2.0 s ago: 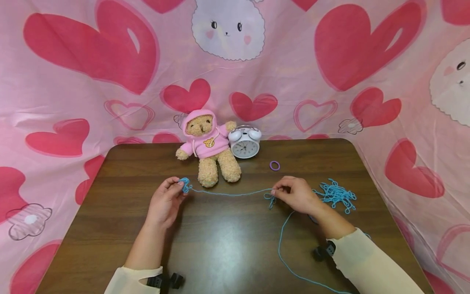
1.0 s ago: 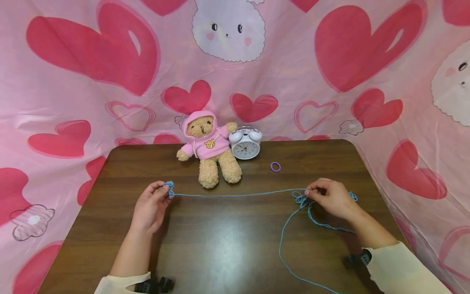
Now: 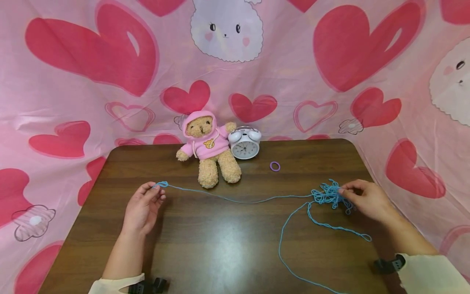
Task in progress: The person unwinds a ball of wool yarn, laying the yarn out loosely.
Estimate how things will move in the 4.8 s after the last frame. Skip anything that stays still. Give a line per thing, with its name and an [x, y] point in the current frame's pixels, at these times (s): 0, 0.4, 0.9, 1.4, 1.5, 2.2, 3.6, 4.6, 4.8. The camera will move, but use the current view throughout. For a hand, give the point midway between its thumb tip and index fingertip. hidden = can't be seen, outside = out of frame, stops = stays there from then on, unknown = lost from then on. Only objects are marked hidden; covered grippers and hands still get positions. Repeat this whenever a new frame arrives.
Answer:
blue wool yarn: [329, 195] [335, 195] [335, 195] [335, 195] [335, 195] [335, 195] [310, 203] [336, 197] [336, 197]
left hand: [154, 187] [147, 188] [141, 191] [147, 190] [148, 190] [154, 187] [170, 183] [187, 180] [193, 180]
right hand: [344, 191] [357, 190] [365, 191] [361, 195] [361, 194] [363, 188] [304, 181] [255, 188] [245, 189]

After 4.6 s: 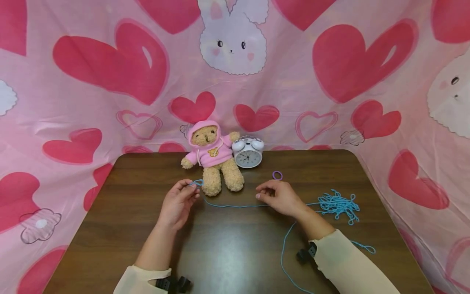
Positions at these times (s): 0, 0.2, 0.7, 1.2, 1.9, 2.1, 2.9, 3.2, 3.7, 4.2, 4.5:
left hand: [192, 186] [198, 186] [212, 186] [217, 185] [205, 185] [204, 186] [195, 186] [191, 185] [183, 183] [176, 182] [177, 180]
right hand: [257, 195] [248, 196] [228, 197] [219, 197] [233, 198] [236, 199] [259, 194] [265, 194] [271, 201] [271, 208] [279, 209]

